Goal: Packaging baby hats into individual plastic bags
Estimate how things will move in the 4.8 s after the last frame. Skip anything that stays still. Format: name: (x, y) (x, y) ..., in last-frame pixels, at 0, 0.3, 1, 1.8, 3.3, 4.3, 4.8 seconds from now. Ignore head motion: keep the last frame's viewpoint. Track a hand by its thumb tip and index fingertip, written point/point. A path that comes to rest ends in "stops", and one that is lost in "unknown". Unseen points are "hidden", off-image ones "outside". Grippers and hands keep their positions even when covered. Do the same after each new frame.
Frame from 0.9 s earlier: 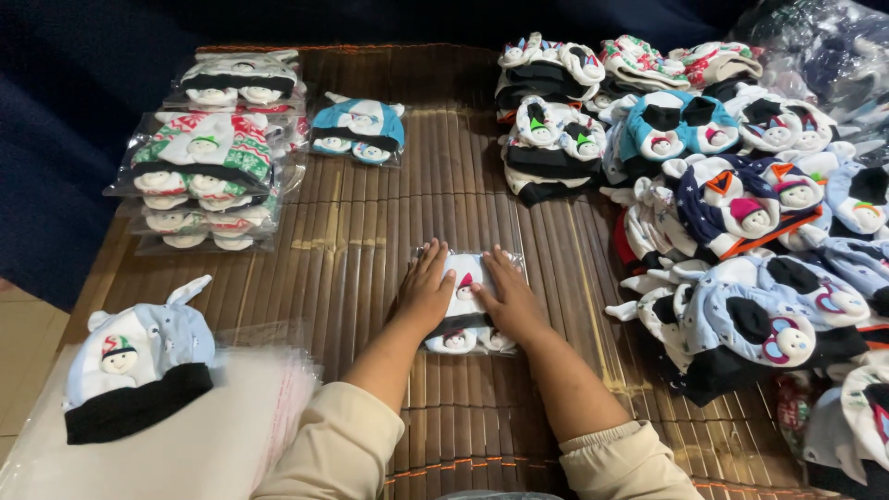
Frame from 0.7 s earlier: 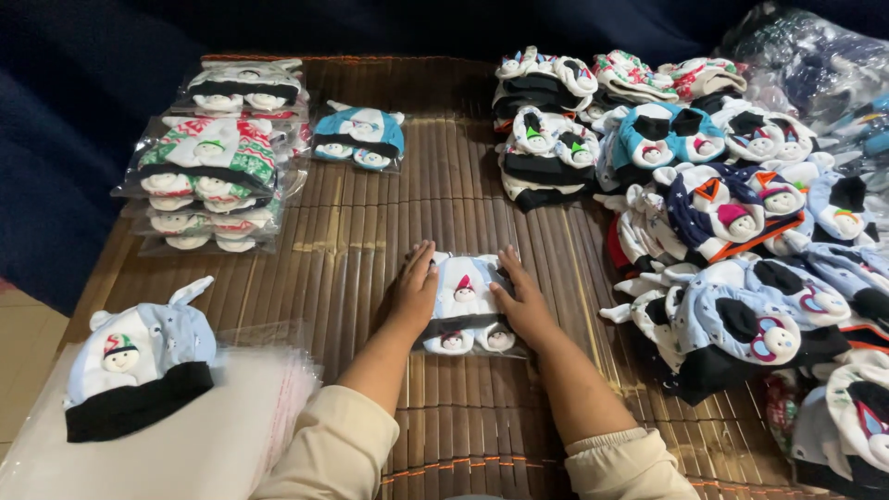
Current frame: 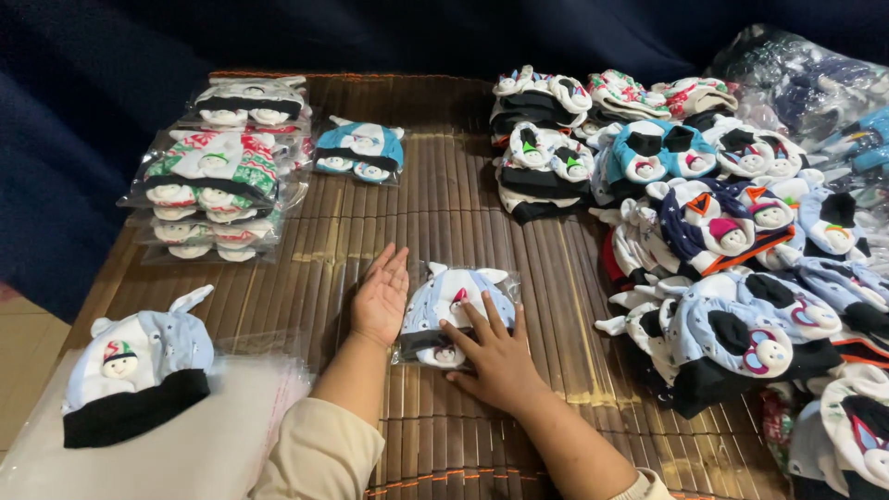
light blue baby hat set in clear plastic bag: (457, 315) (457, 315) (449, 315) (392, 133) (371, 144) stops
left hand: (380, 266)/(390, 243) (382, 284)/(393, 284) (412, 317)/(409, 308) (356, 135)/(347, 121) (412, 238)/(388, 205) (409, 253)/(384, 230) (408, 254)/(384, 229)
right hand: (452, 379)/(441, 322) (453, 368)/(449, 318) (447, 386)/(443, 336) (458, 365)/(472, 316) (457, 364)/(468, 313) (559, 222)/(537, 171) (553, 197)/(525, 167)

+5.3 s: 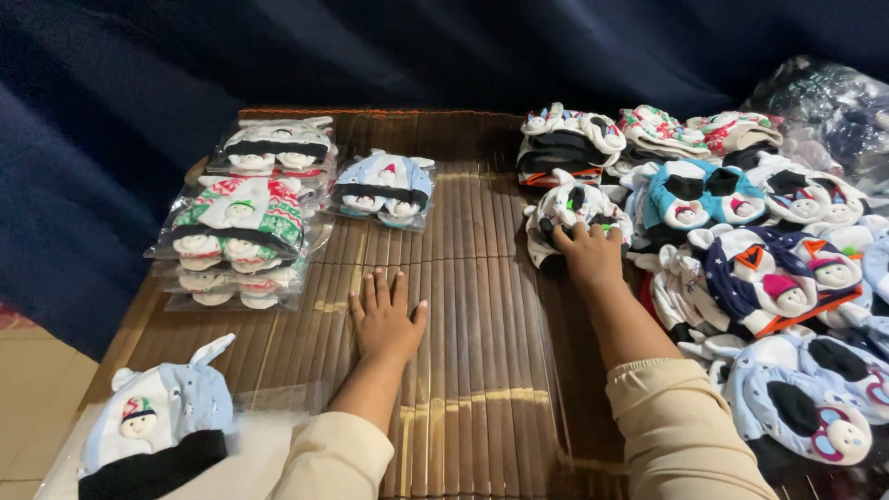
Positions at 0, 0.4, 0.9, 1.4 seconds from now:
bunch of white black-brimmed hats with green snowman booties: (575, 222) (590, 275) (586, 278) (583, 276)
right hand: (572, 242)/(556, 228) (598, 308)/(581, 284) (586, 308)/(600, 258) (603, 264)/(594, 254)

